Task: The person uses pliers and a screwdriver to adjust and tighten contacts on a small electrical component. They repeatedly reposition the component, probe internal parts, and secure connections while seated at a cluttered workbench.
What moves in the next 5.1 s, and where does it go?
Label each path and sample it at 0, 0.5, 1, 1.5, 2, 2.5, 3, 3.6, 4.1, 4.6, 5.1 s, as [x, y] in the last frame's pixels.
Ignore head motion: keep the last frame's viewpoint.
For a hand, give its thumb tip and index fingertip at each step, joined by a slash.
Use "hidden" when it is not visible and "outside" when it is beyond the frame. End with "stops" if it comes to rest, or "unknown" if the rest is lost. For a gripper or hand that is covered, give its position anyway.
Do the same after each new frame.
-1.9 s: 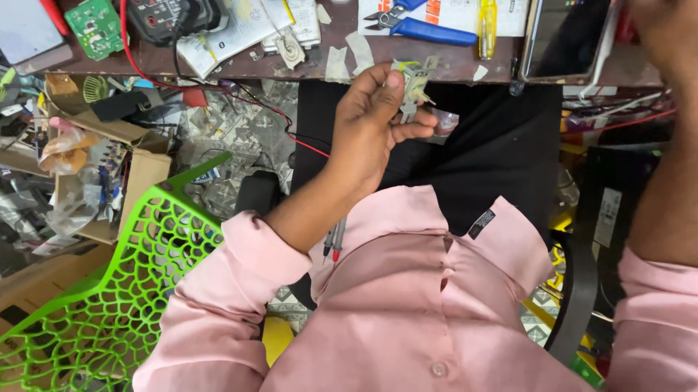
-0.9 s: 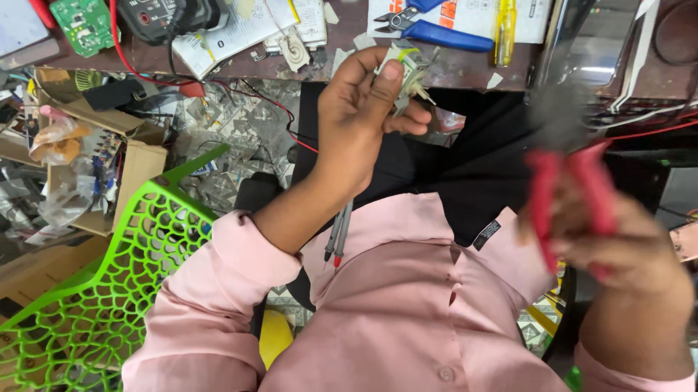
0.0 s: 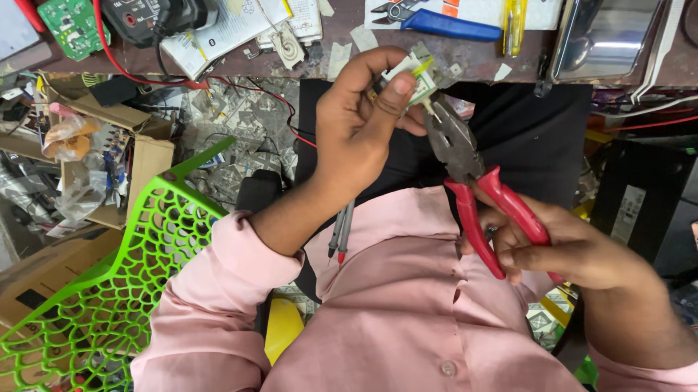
small metal thermostat body with yellow band: [414, 79] [422, 88] [431, 84] [427, 83] [422, 82] [400, 88] [389, 99] [399, 101] [400, 101] [402, 101] [412, 89]
red-handled combination pliers: [476, 183] [475, 188] [477, 194] [476, 196] [475, 197] [464, 202] [457, 208] [462, 210] [461, 212] [460, 211] [453, 181]
left hand: [405, 81]/[412, 61] [411, 91]/[417, 72] [408, 88]/[418, 69] [403, 88]/[413, 71] [406, 92]/[408, 74] [411, 83]/[396, 85] [402, 88]/[396, 92] [406, 87]/[402, 95] [408, 89]/[402, 99] [404, 97]/[384, 86] [413, 72]/[411, 32]
right hand: [514, 265]/[477, 188] [516, 270]/[480, 199] [522, 277]/[463, 204] [526, 282]/[450, 210] [529, 278]/[448, 212] [529, 279]/[438, 220] [518, 285]/[431, 232] [528, 286]/[437, 237] [527, 288]/[440, 236] [518, 287]/[443, 226] [473, 248]/[461, 216]

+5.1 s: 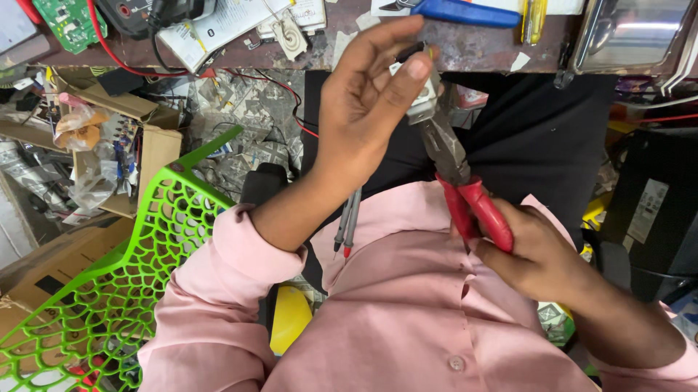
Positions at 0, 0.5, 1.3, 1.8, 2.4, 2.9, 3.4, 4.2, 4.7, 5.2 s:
small metal thermostat body with yellow band: [418, 87] [408, 84] [416, 79] [448, 113] [416, 97] [429, 100] [425, 96] [385, 66] [395, 112] [393, 190]
red-handled combination pliers: [460, 181] [455, 177] [465, 180] [483, 197] [482, 162] [443, 164] [438, 166] outside hidden hidden
left hand: [417, 73]/[416, 28] [413, 69]/[415, 36] [384, 68]/[420, 26] [445, 161]/[425, 75] [433, 112]/[397, 103] [434, 123]/[391, 85] [427, 113]/[387, 83] [404, 106]/[328, 16] [408, 127]/[385, 49] [382, 214]/[428, 176]
right hand: [479, 251]/[467, 218] [472, 244]/[453, 210] [495, 255]/[457, 186] [477, 237]/[458, 225] [467, 203]/[447, 158] [441, 194]/[424, 172] [430, 193]/[411, 171] [676, 92]/outside unknown

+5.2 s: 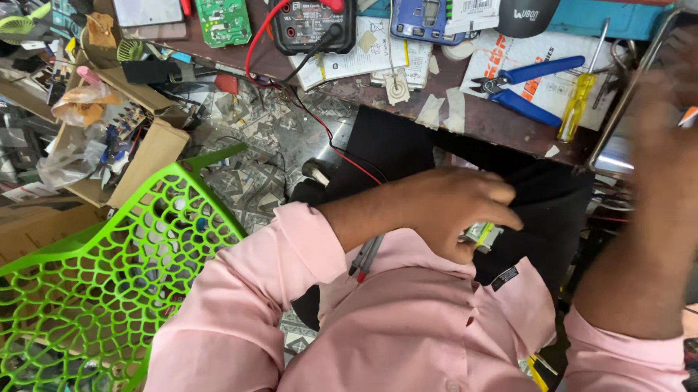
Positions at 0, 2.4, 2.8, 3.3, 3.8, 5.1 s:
small metal thermostat body with yellow band: [480, 233] [587, 301] [513, 274] [508, 266] [509, 265] [508, 280]
copper bellows plate with long thin capillary tube: hidden hidden [640, 302] [580, 289] [576, 281] [559, 266]
left hand: [465, 251]/[515, 228] [583, 279]/[615, 280] [559, 312]/[559, 271] [556, 308]/[551, 264] [562, 298]/[567, 252] [554, 290]/[555, 250]
right hand: [624, 81]/[619, 77] outside [607, 299]/[578, 278] [570, 306]/[566, 264] [570, 304]/[571, 265] [552, 277]/[556, 248]

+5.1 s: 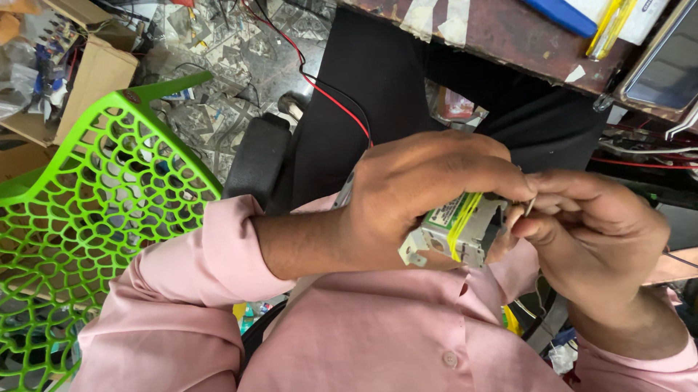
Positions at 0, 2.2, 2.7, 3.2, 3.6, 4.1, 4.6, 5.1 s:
small metal thermostat body with yellow band: [456, 225] [460, 151] [469, 152] [484, 137] [473, 108] [448, 109] [438, 93] [446, 106]
yellow-handled screwdriver: [612, 24] [612, 24] [612, 24] outside outside [494, 145] [481, 141] [476, 146]
copper bellows plate with long thin capillary tube: [528, 207] hidden [645, 132] [623, 103] stops
left hand: [517, 239]/[523, 183] [440, 124]/[478, 153] [457, 135]/[486, 152] [477, 100]/[489, 116] [450, 58]/[485, 90] [453, 32]/[467, 85] [441, 51]/[444, 90] [446, 57]/[447, 100]

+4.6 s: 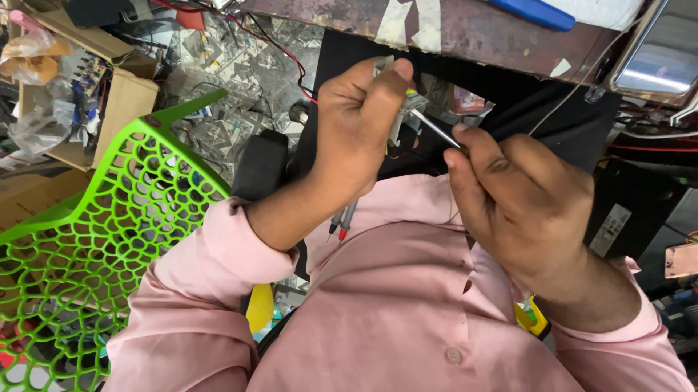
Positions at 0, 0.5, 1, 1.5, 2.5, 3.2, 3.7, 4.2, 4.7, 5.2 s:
small metal thermostat body with yellow band: [404, 107] [413, 117] [408, 126] [411, 135] [404, 125] [398, 115] [395, 116] [403, 130] [403, 126] [388, 132]
yellow-handled screwdriver: [458, 146] [461, 150] [435, 139] [425, 144] [415, 135] [418, 140] [411, 139] [415, 151] [414, 146] [492, 185]
left hand: [401, 68]/[409, 103] [407, 73]/[414, 112] [407, 69]/[419, 110] [414, 80]/[423, 121] [401, 73]/[412, 114] [387, 78]/[392, 118] [377, 80]/[385, 123] [399, 90]/[396, 129] [395, 83]/[398, 127] [394, 77]/[402, 119]
right hand: [447, 151]/[461, 127] [453, 154]/[463, 131] [441, 166]/[444, 127] [441, 181]/[440, 135] [427, 176]/[425, 127] [435, 177]/[427, 132] [421, 176]/[420, 137] [441, 193]/[431, 149] [432, 186]/[425, 146] [475, 196]/[481, 150]

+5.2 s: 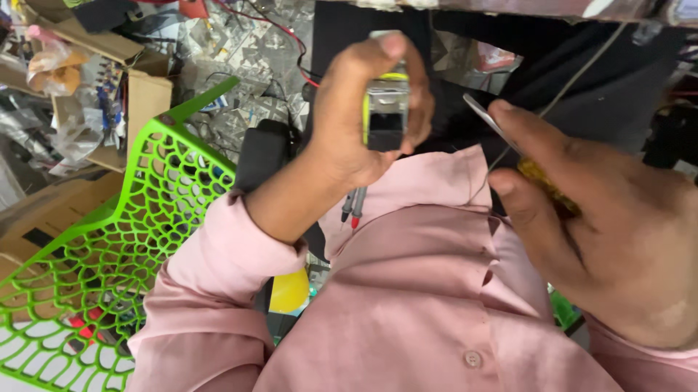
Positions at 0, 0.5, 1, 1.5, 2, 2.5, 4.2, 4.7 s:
small metal thermostat body with yellow band: [386, 106] [397, 101] [392, 93] [391, 91] [390, 93] [396, 96] [406, 91] [409, 65]
yellow-handled screwdriver: [521, 161] [423, 118] [422, 105] [420, 107] [418, 104] [422, 109] outside outside
left hand: [386, 34]/[403, 87] [397, 37]/[413, 85] [390, 28]/[407, 69] [384, 27]/[404, 71] [384, 34]/[401, 71] [388, 35]/[406, 73] [416, 32]/[412, 83] [397, 14]/[443, 42]
right hand: [499, 177]/[504, 118] [434, 154]/[425, 105] [425, 145]/[412, 94] [419, 146]/[411, 96] [419, 148]/[411, 101] [426, 150]/[414, 105] unknown

